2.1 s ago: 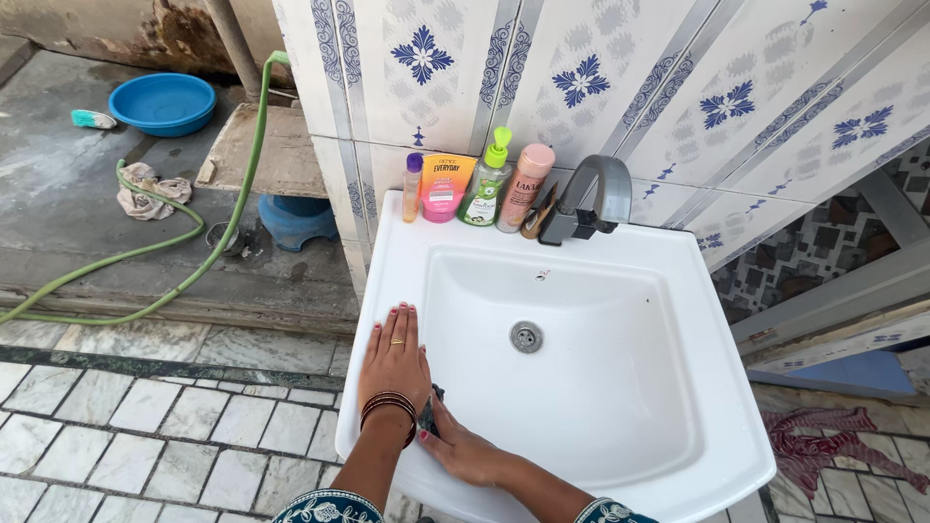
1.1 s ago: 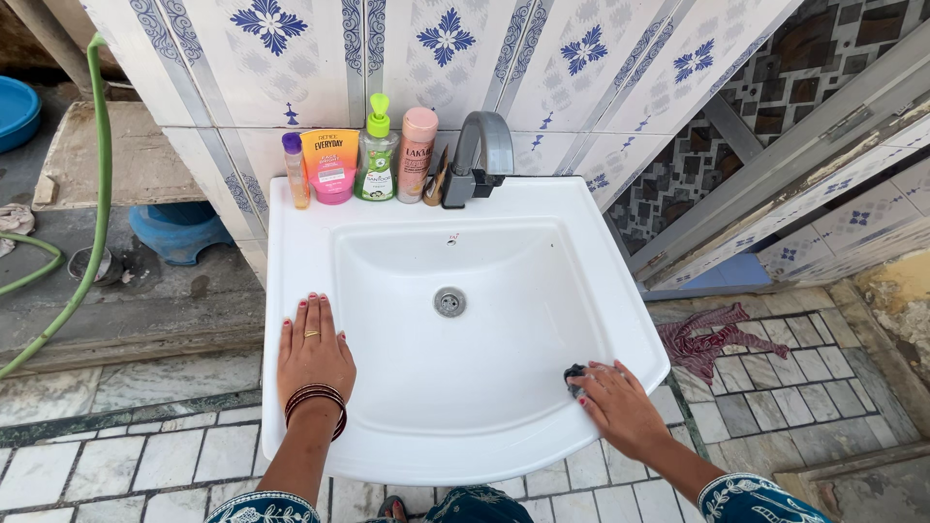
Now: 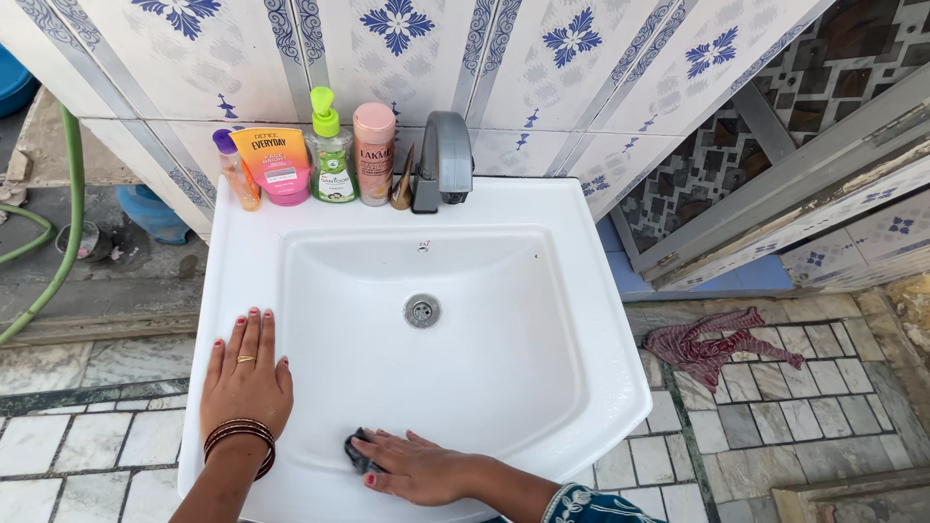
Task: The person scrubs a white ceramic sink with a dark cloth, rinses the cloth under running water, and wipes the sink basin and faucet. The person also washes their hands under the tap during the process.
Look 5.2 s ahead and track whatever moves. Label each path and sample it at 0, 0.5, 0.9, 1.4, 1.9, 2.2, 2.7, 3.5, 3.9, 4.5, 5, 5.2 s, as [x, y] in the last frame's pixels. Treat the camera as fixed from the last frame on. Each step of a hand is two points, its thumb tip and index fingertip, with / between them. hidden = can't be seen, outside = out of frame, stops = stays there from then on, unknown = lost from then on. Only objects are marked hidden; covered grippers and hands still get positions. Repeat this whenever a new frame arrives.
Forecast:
dark scrubbing cloth: [359, 450] [417, 436] [520, 382] [526, 252] [538, 242] [565, 328] [571, 196] [529, 253] [525, 246] [480, 193] [482, 201] [509, 189]
left hand: [284, 361]/[267, 316] [331, 389]/[312, 360] [525, 402]/[503, 379] [536, 269]/[529, 249] [542, 261]/[541, 241] [566, 346]/[565, 320] [576, 217]/[573, 190] [539, 269]/[524, 246] [526, 269]/[512, 236] [502, 201]/[451, 199] [502, 211]/[451, 201] [535, 202]/[486, 184]
right hand: [374, 480]/[363, 441] [422, 464]/[418, 425] [566, 310]/[573, 278] [578, 293]/[598, 257] [587, 288]/[598, 259] [618, 283]/[620, 270] [635, 277]/[631, 267] [612, 311]/[625, 287] [605, 311]/[627, 289] stops

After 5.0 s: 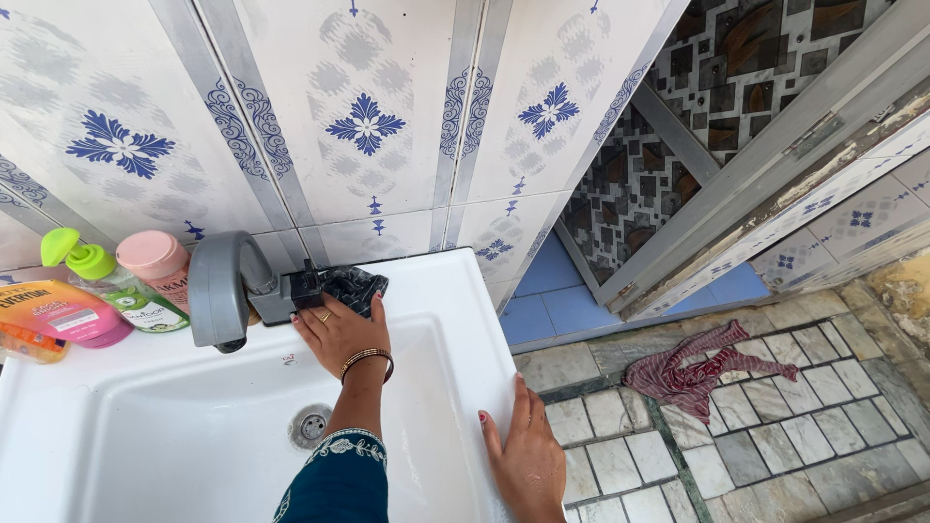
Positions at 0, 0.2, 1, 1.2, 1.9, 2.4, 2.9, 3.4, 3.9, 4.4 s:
dark scrubbing cloth: [353, 288] [382, 270] [474, 433] [467, 371] outside outside hidden hidden hidden outside
left hand: [378, 295]/[316, 294] [415, 280]/[354, 269] [447, 475]/[445, 410] [329, 463]/[324, 410] outside outside outside outside outside outside
right hand: [485, 412]/[525, 376] [486, 412]/[526, 373] [468, 426]/[484, 371] [454, 373]/[479, 324] outside outside outside/[50, 468] outside outside outside

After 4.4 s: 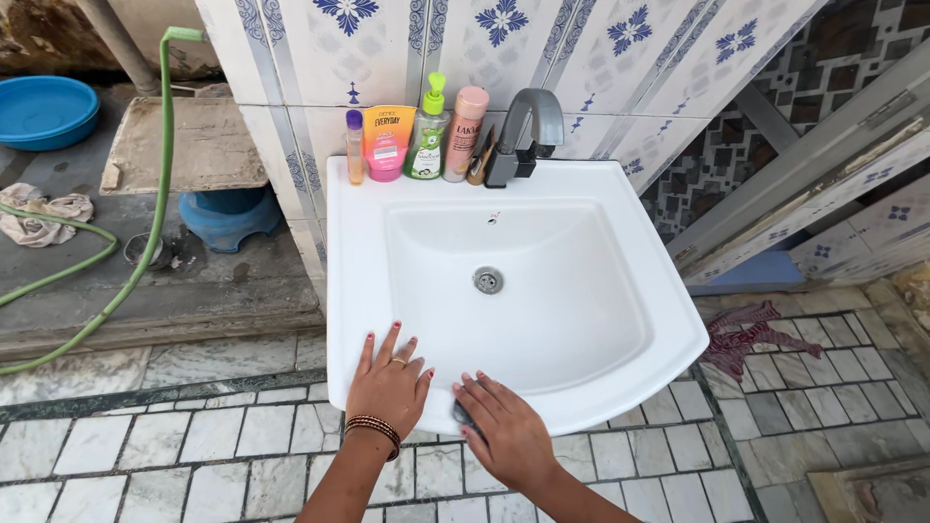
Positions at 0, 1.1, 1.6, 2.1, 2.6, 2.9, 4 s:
dark scrubbing cloth: [464, 414] hidden [372, 418] [643, 403] [562, 372] [678, 322] [589, 224]
left hand: [430, 367]/[423, 353] [481, 382]/[467, 388] [474, 388]/[474, 374] [441, 400]/[437, 372] [466, 384]/[455, 381] [411, 369]/[380, 326] [401, 269]/[374, 216]
right hand: [469, 430]/[463, 390] [683, 355]/[668, 352] [446, 405]/[415, 394] [631, 396]/[647, 391] [553, 399]/[553, 370] [653, 340]/[673, 311] [591, 253]/[579, 222]

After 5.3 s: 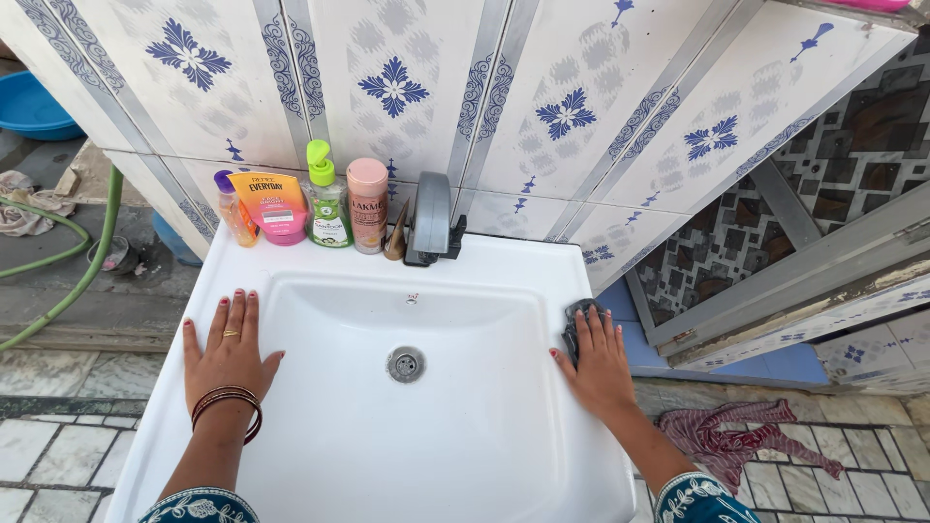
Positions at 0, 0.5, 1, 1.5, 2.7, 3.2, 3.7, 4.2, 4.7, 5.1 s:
dark scrubbing cloth: [581, 323] [343, 491] [465, 390] [468, 423] [299, 296] [468, 301] [460, 292] [362, 286] [332, 281] [511, 296]
left hand: [281, 353]/[252, 294] [279, 355]/[258, 295] [253, 369]/[259, 315] [249, 367]/[257, 317] [246, 371]/[255, 319] [248, 370]/[259, 320] [250, 367]/[259, 316] stops
right hand: [555, 351]/[583, 311] [320, 520]/[335, 485] [449, 429]/[460, 383] [460, 462]/[466, 420] [299, 316]/[304, 298] [463, 307]/[481, 288] [454, 297]/[461, 272] [361, 297]/[360, 274] [330, 289]/[331, 271] [508, 298]/[515, 278]

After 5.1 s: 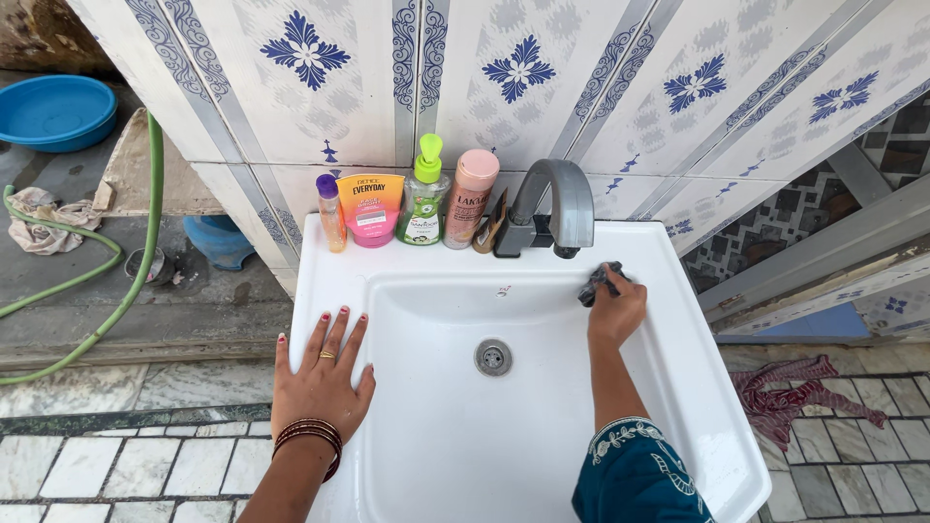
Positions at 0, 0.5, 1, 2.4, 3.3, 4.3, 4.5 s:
dark scrubbing cloth: [600, 283] [473, 283] [528, 323] [413, 330] [548, 376] [531, 342] [423, 329]
left hand: [365, 369]/[363, 318] [365, 372]/[363, 320] [369, 371]/[365, 319] [372, 365]/[366, 314] [365, 365]/[361, 312] [356, 357]/[350, 308] [355, 355]/[346, 306]
right hand: [597, 286]/[604, 265] [476, 296]/[471, 266] [528, 321]/[546, 314] [403, 356]/[416, 326] [555, 406]/[550, 368] [516, 359]/[534, 333] [401, 340]/[426, 318]

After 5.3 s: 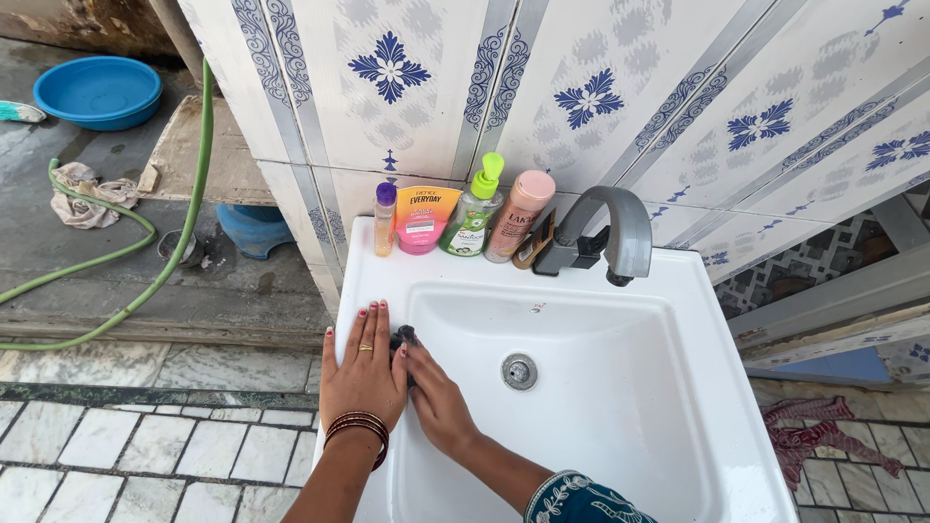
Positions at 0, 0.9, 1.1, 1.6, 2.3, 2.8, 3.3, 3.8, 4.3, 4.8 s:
dark scrubbing cloth: [404, 346] [600, 298] [451, 306] [521, 303] [456, 303] [641, 318] [663, 280] [691, 361] [522, 363] [578, 417]
right hand: [415, 384]/[395, 345] [578, 318]/[607, 291] [452, 337]/[456, 298] [500, 332]/[513, 294] [465, 339]/[461, 292] [627, 340]/[652, 306] [640, 306]/[661, 275] [666, 401]/[685, 359] [487, 388]/[513, 356] [575, 453]/[568, 410]

